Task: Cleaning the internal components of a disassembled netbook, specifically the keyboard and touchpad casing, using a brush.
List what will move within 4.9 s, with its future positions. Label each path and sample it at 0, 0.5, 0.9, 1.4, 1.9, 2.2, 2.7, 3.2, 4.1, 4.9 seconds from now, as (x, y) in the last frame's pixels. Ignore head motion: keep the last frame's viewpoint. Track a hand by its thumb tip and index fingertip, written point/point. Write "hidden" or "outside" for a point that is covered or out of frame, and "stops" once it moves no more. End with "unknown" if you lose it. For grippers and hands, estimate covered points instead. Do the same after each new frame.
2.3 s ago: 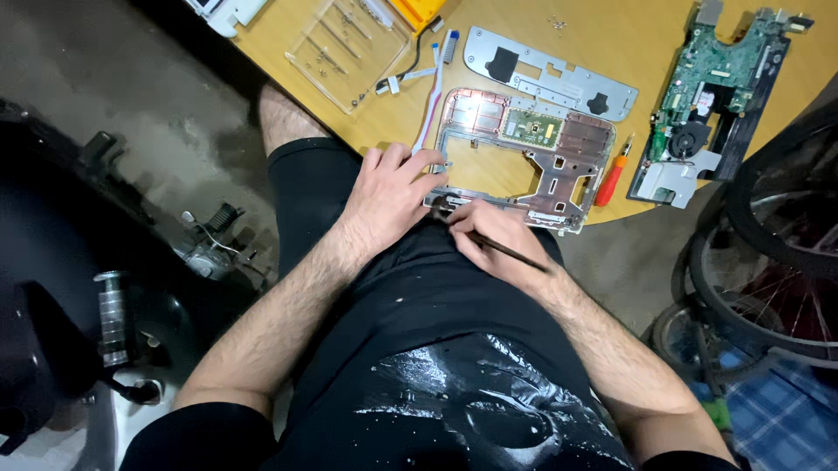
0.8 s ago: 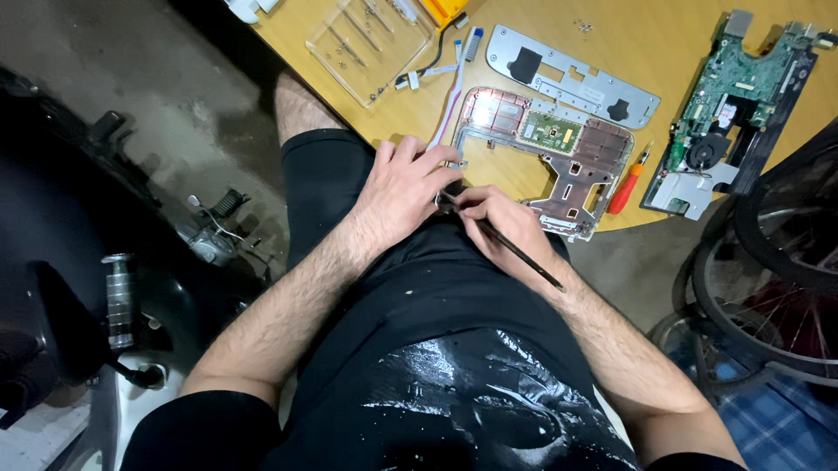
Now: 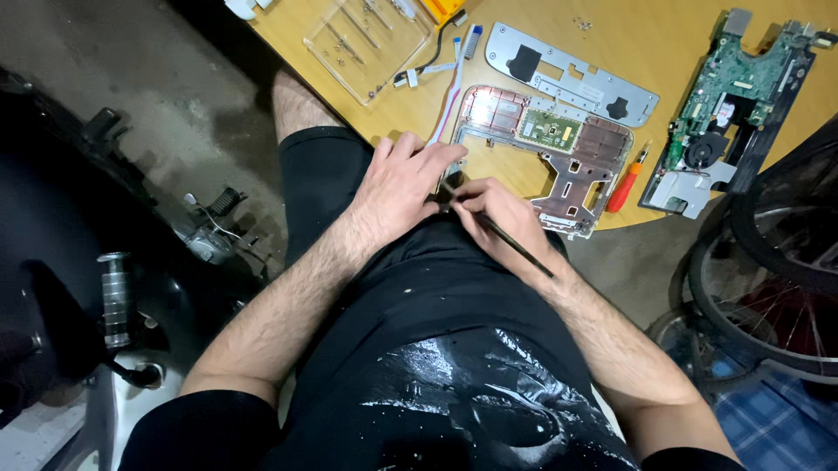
thin black-handled brush: (499, 232) (504, 214) (534, 188) (507, 196) (512, 192) (510, 203) (521, 186) (530, 178) (549, 141) (550, 139)
left hand: (433, 208)/(464, 148) (429, 204)/(464, 143) (440, 199)/(439, 186) (439, 195)/(440, 189) (439, 198)/(439, 194) (439, 201)/(441, 190) (443, 196)/(437, 195) (443, 198)/(436, 197) (443, 202)/(458, 160) (443, 179)/(457, 155)
right hand: (456, 203)/(464, 208) (457, 201)/(465, 203) (474, 178)/(484, 174) (459, 183)/(464, 183) (473, 169)/(474, 172) (465, 184)/(467, 185) (471, 168)/(479, 170) (475, 160)/(484, 161) (494, 125)/(504, 124) (492, 113)/(502, 113)

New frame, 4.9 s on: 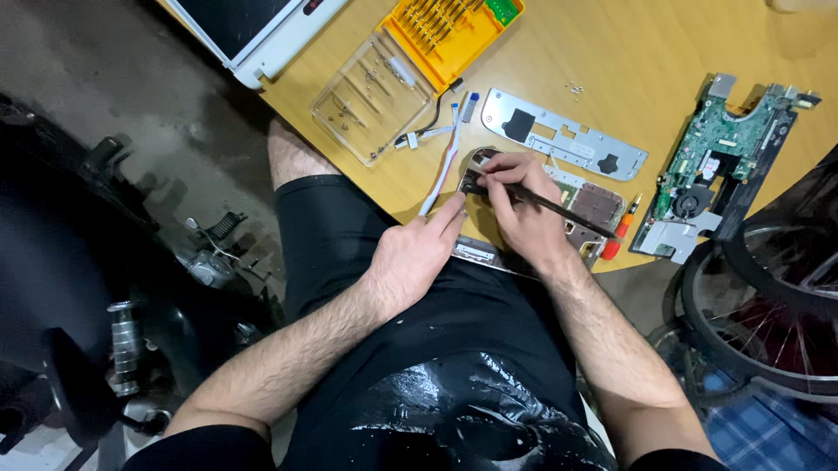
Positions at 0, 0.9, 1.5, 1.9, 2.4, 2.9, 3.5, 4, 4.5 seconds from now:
thin black-handled brush: (545, 203) (551, 200) (599, 171) (553, 204) (565, 190) (574, 181) (550, 207) (574, 194) (562, 196)
left hand: (442, 234)/(457, 212) (443, 231)/(458, 214) (465, 231)/(480, 210) (464, 221)/(478, 198) stops
right hand: (490, 175)/(499, 177) (493, 180)/(502, 180) (555, 163)/(568, 162) (496, 178)/(509, 179) (511, 176)/(521, 176) (519, 170)/(529, 170) (507, 179)/(516, 185) (513, 175)/(526, 178) (500, 179)/(511, 180)

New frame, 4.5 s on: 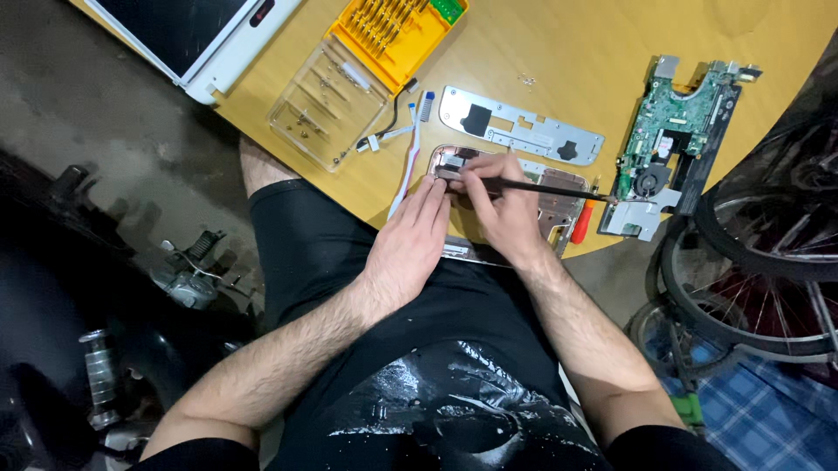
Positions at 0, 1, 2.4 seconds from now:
thin black-handled brush: (526, 186) (534, 192) (565, 180)
right hand: (465, 175)/(476, 175) (477, 177)/(485, 177) (505, 155)/(513, 162)

